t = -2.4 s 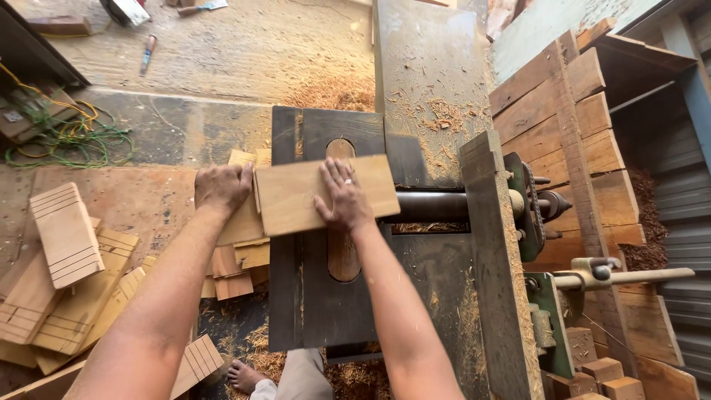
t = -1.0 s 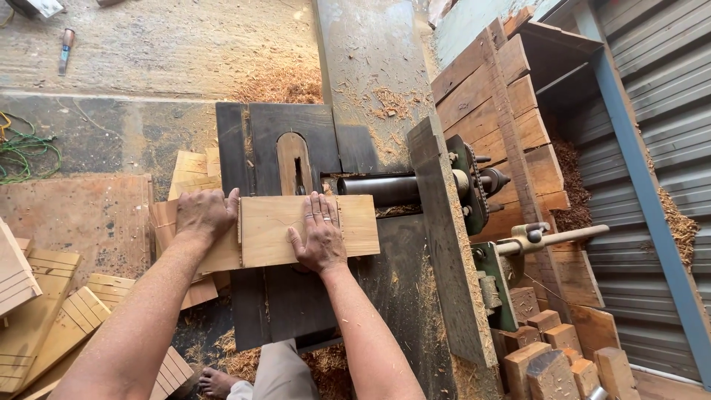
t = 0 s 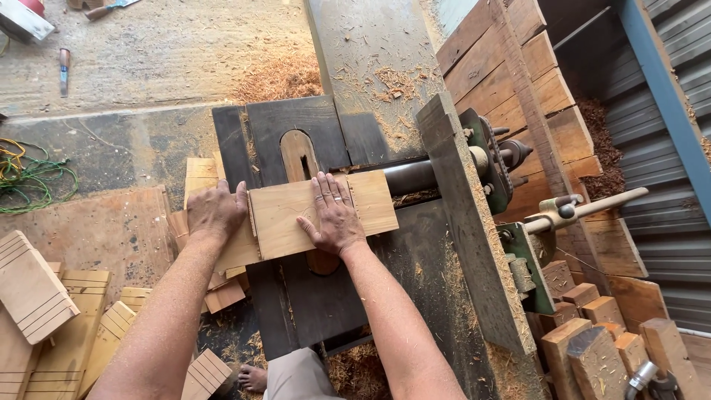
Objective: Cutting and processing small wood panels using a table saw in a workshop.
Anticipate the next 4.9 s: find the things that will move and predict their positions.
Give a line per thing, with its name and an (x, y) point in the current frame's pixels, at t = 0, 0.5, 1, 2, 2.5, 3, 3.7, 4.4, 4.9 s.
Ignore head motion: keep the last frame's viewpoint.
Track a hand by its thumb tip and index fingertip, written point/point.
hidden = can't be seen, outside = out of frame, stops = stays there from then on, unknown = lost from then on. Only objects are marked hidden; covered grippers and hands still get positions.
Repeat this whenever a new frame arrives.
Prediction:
light wood panel with saw cuts: (302, 217) (302, 210) (305, 203) (298, 180) (294, 164) (293, 229) (316, 251) (310, 235) (308, 225)
left hand: (242, 184)/(224, 196) (241, 176)/(224, 193) (242, 170)/(225, 188) (238, 149)/(223, 169) (233, 136)/(219, 161) (229, 200)/(218, 221) (258, 219)/(228, 213) (249, 198)/(219, 193) (248, 191)/(217, 190)
right hand: (298, 217)/(317, 178) (298, 209)/(315, 171) (299, 201)/(315, 162) (296, 177)/(311, 139) (293, 161)/(306, 124) (284, 229)/(306, 187) (318, 244)/(330, 213) (311, 230)/(323, 196) (307, 222)/(318, 188)

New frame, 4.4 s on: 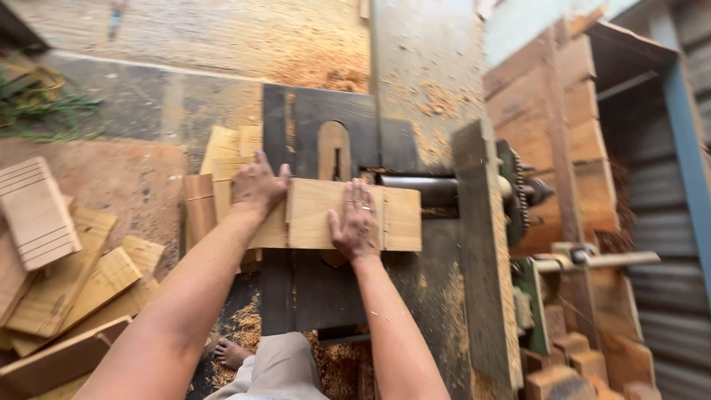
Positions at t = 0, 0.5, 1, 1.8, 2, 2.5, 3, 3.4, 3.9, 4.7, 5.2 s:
light wood panel with saw cuts: (331, 216) (332, 206) (335, 200) (342, 187) (343, 183) (345, 172) (341, 163) (301, 259) (285, 359) (237, 337) (299, 327)
left hand: (284, 167)/(256, 156) (284, 160)/(255, 153) (285, 152)/(259, 150) (290, 142)/(264, 141) (291, 136)/(265, 135) (292, 131)/(268, 137) (285, 132)/(269, 152) (224, 243)/(209, 249) (217, 368)/(197, 348) (247, 363)/(228, 354) (281, 345)/(273, 338)
right hand: (334, 211)/(353, 182) (332, 203)/(350, 173) (334, 194)/(353, 165) (341, 184)/(360, 154) (341, 179)/(361, 149) (344, 173)/(364, 142) (342, 166)/(357, 133) (303, 275)/(312, 240) (348, 372)/(370, 354) outside (316, 382)/(347, 324)

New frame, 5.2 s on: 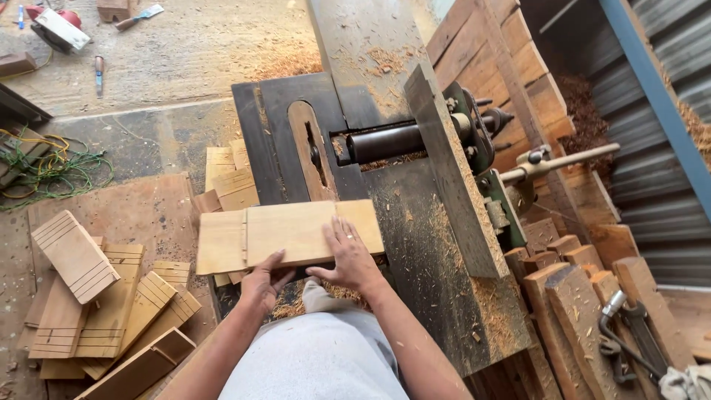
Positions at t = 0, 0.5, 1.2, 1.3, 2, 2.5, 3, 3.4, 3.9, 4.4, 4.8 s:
light wood panel with saw cuts: (289, 234) (296, 215) (293, 183) (294, 180) (291, 170) (290, 165) (292, 159) stops
left hand: (279, 253)/(272, 256) (236, 199)/(222, 194) (240, 167)/(235, 172) (241, 164)/(234, 170) (238, 153)/(230, 161) (237, 147)/(229, 154) (239, 137)/(232, 146) stops
right hand: (313, 270)/(327, 220) (316, 215)/(318, 185) (297, 183)/(309, 150) (296, 183)/(309, 149) (293, 172)/(304, 137) (292, 166)/(303, 132) (294, 160)/(303, 127) stops

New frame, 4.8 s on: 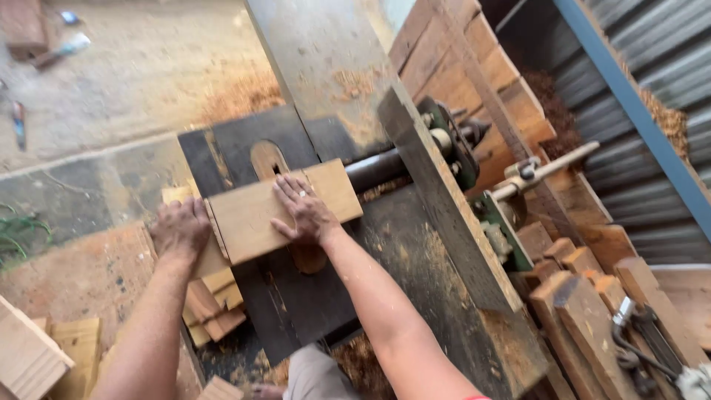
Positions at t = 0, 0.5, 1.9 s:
light wood panel with saw cuts: (268, 217) (269, 223) (268, 232)
left hand: (199, 202)/(194, 214) (196, 204)/(191, 218) (196, 214)/(191, 230)

